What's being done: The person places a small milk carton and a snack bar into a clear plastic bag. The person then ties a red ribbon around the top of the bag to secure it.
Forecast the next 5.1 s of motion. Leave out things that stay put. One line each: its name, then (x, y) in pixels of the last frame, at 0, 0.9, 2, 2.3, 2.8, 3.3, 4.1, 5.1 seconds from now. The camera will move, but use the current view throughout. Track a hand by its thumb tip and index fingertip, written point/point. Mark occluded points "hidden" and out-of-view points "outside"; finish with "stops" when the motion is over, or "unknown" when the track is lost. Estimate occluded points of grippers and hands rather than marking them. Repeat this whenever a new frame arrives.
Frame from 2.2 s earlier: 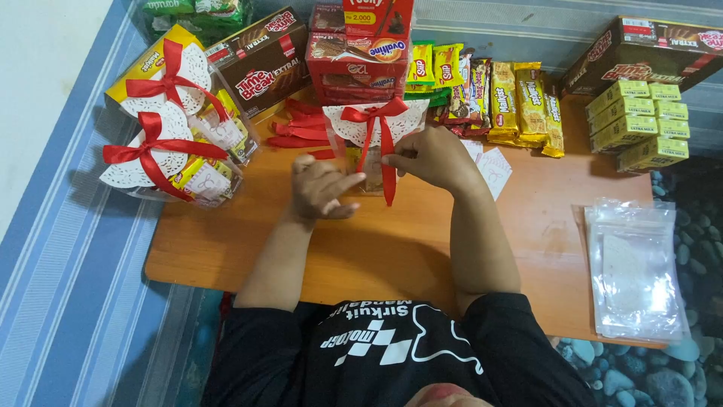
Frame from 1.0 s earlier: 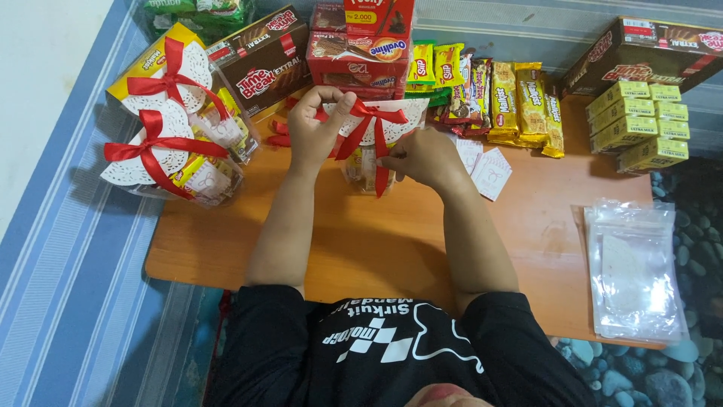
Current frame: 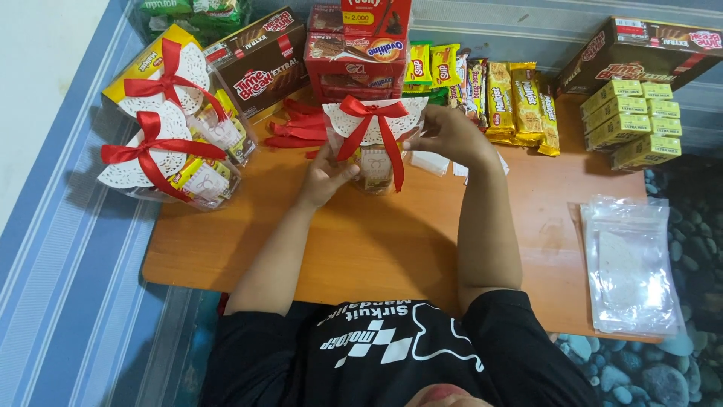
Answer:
filled gift bag with doily and red bow: (374, 142) (366, 140) (381, 184) (379, 182) (385, 184) (391, 190) (410, 204) (402, 199)
left hand: (362, 169)/(349, 140) (362, 179)/(357, 159) (381, 225)/(374, 205) (379, 222)/(373, 203) (380, 223)/(376, 207) (382, 230)/(378, 208) (388, 242)/(387, 218) (385, 239)/(379, 222)
right hand: (402, 152)/(412, 134) (395, 129)/(392, 125) (412, 168)/(407, 159) (432, 141)/(429, 140) (428, 134)/(429, 132) (425, 139)/(432, 132) (421, 154)/(409, 138) (396, 135)/(395, 129)

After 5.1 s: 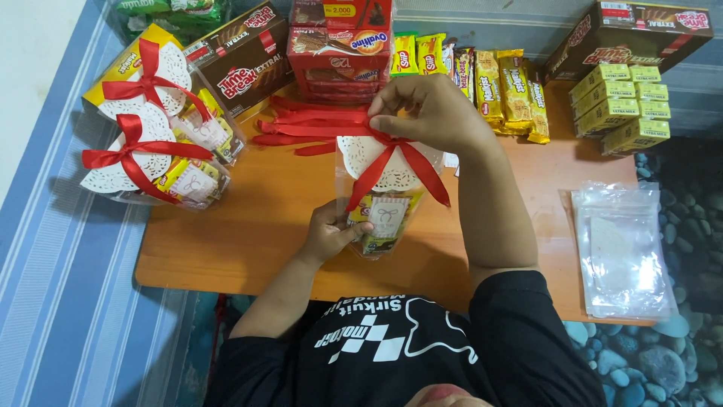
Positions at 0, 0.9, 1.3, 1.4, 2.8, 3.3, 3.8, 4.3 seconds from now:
filled gift bag with doily and red bow: (385, 188) (371, 179) (364, 176) (363, 175) (363, 173) (310, 168) (184, 207) (158, 217)
left hand: (371, 229)/(365, 213) (368, 214)/(361, 201) (363, 211)/(356, 199) (362, 212)/(356, 200) (359, 207)/(356, 193) (318, 212)/(310, 197) (214, 248)/(198, 229) (185, 249)/(174, 238)
right hand: (373, 122)/(372, 117) (401, 141)/(409, 136) (387, 156)/(399, 155) (385, 157)/(397, 156) (400, 129)/(404, 119) (426, 105)/(418, 95) (452, 86)/(447, 87) (466, 78)/(463, 85)

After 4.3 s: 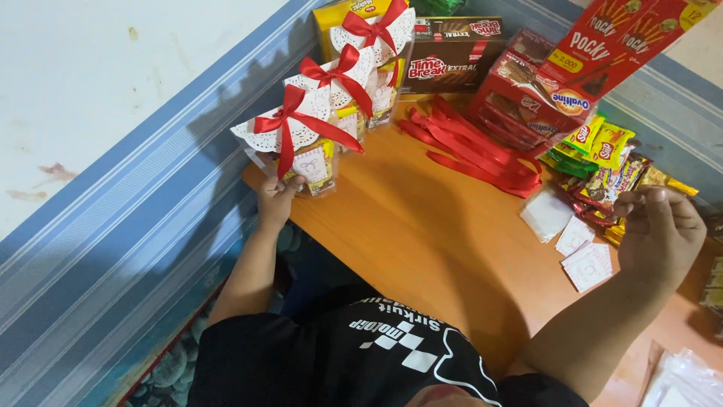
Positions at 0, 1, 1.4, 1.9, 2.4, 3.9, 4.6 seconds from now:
empty clear zip bag: (685, 382) (685, 382) (685, 382) (685, 382) outside (650, 269) (558, 256)
left hand: (302, 179)/(296, 164) (271, 180)/(245, 174) (385, 197)/(376, 195) (495, 251)/(498, 250) (493, 264)/(496, 262) (489, 254)/(506, 227) (482, 246)/(500, 226)
right hand: (654, 193)/(646, 197) (681, 203)/(671, 205) outside/(720, 236) outside (647, 398)/outside (626, 293)/(622, 276) (597, 257)/(640, 234)

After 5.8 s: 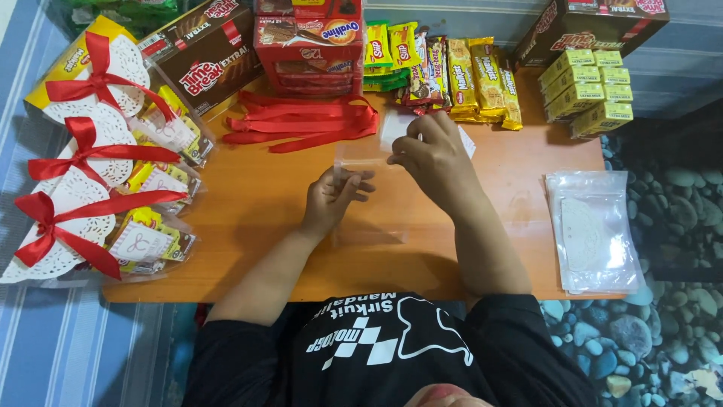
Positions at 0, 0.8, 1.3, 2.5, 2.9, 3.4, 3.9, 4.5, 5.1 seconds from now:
empty clear zip bag: (373, 192) (382, 204) (370, 182) (379, 171) (373, 167) (372, 164) (398, 159) (378, 163) (391, 164)
left hand: (359, 177)/(363, 175) (331, 186)/(370, 172) (369, 168)/(370, 167) (379, 155)/(372, 157) (368, 148)/(364, 151) (372, 147)/(375, 144) (378, 173)/(396, 142) (353, 173)/(375, 152) (373, 200)/(379, 153)
right hand: (386, 156)/(399, 151) (386, 159)/(393, 170) (386, 153)/(385, 175) (381, 146)/(398, 154) (389, 139)/(386, 156) (399, 145)/(389, 166) (413, 144)/(416, 158) (384, 174)/(384, 173) (379, 198)/(386, 192)

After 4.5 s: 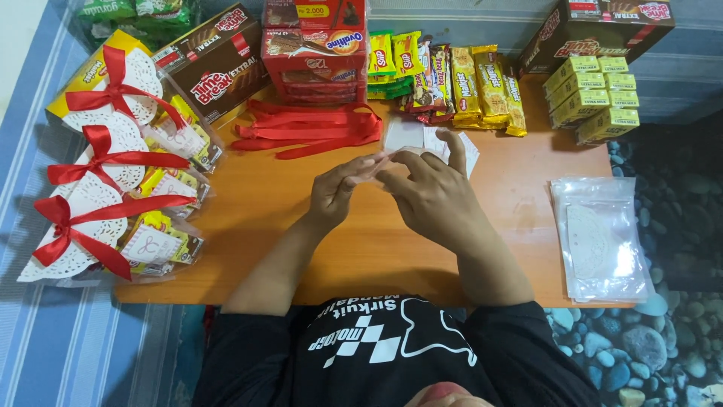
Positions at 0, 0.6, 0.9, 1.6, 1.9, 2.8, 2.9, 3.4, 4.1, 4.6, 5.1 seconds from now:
empty clear zip bag: (378, 168) (391, 169) (383, 170) (388, 160) (389, 144) (376, 164) (373, 164) (373, 164) (384, 159) (393, 162) (390, 163)
left hand: (355, 178)/(377, 158) (374, 205)/(381, 158) (367, 185)/(388, 165) (379, 190)/(383, 148) (345, 160)/(326, 136) (353, 167)/(344, 164) (351, 165)/(343, 167) (348, 163)/(345, 166) (347, 170)/(344, 171) (347, 171)/(348, 171) (356, 178)/(356, 177)
right hand: (384, 179)/(385, 178) (380, 202)/(387, 196) (369, 206)/(376, 180) (396, 187)/(412, 185) (417, 156)/(436, 157) (389, 193)/(406, 194) (383, 197)/(400, 197) (382, 196)/(398, 196) (407, 187)/(425, 192) (412, 179)/(429, 183) (419, 189)/(420, 174)

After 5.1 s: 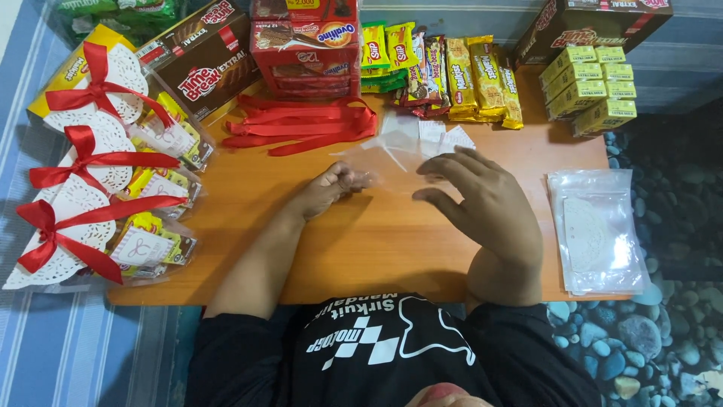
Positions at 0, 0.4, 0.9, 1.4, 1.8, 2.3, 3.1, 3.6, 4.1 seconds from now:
empty clear zip bag: (386, 161) (382, 178) (386, 166) (385, 178) (379, 183) (378, 190) (366, 173) (364, 166) (367, 165)
small yellow milk carton: (604, 115) (604, 115) (604, 115) (604, 115) (604, 115) (604, 115) (608, 112) (618, 105) (529, 72)
left hand: (352, 175)/(352, 174) (341, 176)/(342, 169) (346, 177)/(345, 171) (355, 180)/(346, 151) (397, 230)/(354, 153) (417, 199)/(346, 173) (402, 198)/(329, 154) (404, 194)/(327, 149) (404, 192)/(327, 154)
right hand: (418, 188)/(418, 174) (437, 182)/(417, 194) (449, 159)/(417, 156) (410, 195)/(426, 150) (397, 198)/(405, 159) (388, 187)/(384, 173) (593, 115)/(632, 90) (627, 96)/(641, 87) (541, 96)/(549, 60)

